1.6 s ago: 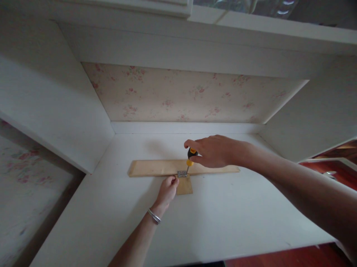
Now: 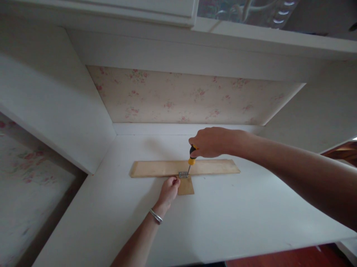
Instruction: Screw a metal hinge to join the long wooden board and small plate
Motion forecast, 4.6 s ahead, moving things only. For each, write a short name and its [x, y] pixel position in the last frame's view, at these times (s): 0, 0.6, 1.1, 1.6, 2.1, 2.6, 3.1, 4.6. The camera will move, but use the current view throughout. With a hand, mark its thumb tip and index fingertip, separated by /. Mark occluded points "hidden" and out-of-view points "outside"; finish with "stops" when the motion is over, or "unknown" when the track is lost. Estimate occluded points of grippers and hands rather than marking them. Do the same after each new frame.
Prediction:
right hand: [193, 155]/[197, 148] [192, 157]/[196, 148] [194, 161]/[190, 150] [190, 159]/[191, 146] [191, 157]/[197, 150] [194, 162]/[187, 148] [189, 158]/[194, 148] [192, 162]/[186, 153]

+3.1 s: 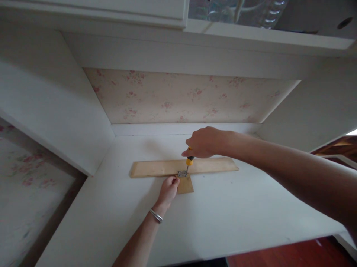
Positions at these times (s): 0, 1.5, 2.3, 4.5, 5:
right hand: [187, 157]/[192, 147] [190, 160]/[184, 152] [186, 155]/[192, 149] unknown

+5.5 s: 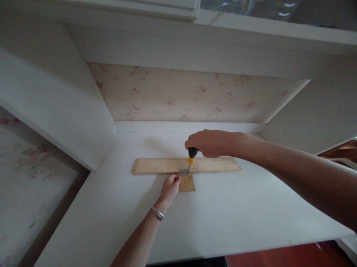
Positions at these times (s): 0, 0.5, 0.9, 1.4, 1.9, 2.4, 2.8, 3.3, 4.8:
right hand: [200, 149]/[193, 151] [199, 153]/[188, 156] [193, 158]/[183, 150] [197, 159]/[191, 153] [191, 158]/[192, 149] [193, 160]/[188, 150] [195, 158]/[185, 153] [192, 156]/[192, 150] [193, 161]/[189, 151]

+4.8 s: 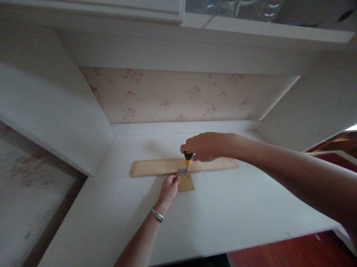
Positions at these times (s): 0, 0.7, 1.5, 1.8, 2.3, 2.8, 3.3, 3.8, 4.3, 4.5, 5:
yellow and black screwdriver: [188, 160] [186, 161] [185, 165] [186, 165] [185, 165] [187, 166] [189, 164] [191, 161] [186, 164] [185, 164] [180, 166]
right hand: [189, 161]/[185, 151] [187, 162]/[184, 150] [180, 163]/[187, 152] [184, 163]/[186, 154] [187, 166]/[186, 157] [192, 165]/[187, 162] [185, 167]/[189, 159] [190, 155]/[200, 154] [189, 162]/[192, 159] [187, 162]/[191, 160] [187, 164]/[182, 163]

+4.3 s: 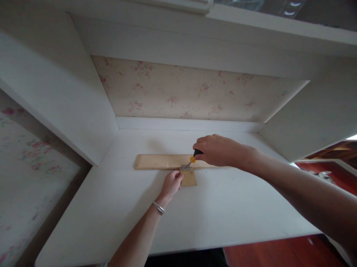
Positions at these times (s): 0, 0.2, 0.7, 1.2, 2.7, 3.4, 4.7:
yellow and black screwdriver: [194, 158] [193, 158] [188, 159] [185, 156] [193, 154] [251, 181] [248, 184]
long wooden board: [186, 160] [186, 160] [186, 160] [186, 160] [186, 160] [200, 161] [210, 151]
small wooden plate: [189, 179] [189, 179] [189, 179] [189, 179] [189, 179] [189, 179] [203, 166]
metal hinge: [186, 167] [186, 167] [186, 168] [186, 168] [186, 168] [188, 167] [202, 157]
left hand: [183, 174]/[183, 179] [183, 175]/[183, 179] [184, 174]/[183, 179] [184, 174]/[182, 180] [184, 176]/[184, 180] [162, 169]/[163, 154] [178, 161]/[176, 148]
right hand: [197, 156]/[200, 154] [196, 156]/[199, 154] [195, 158]/[190, 157] [182, 157]/[180, 145] [188, 144]/[201, 143] [266, 189]/[263, 194] [257, 200]/[248, 201]

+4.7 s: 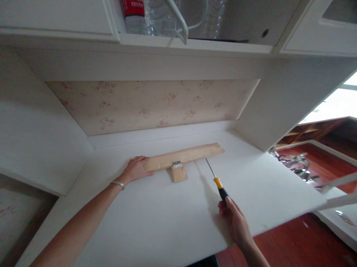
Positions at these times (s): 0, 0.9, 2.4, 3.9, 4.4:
left hand: [152, 174]/[151, 160] [168, 180]/[170, 172] [179, 181]/[179, 174] [178, 175]/[179, 172] [178, 179]/[179, 177]

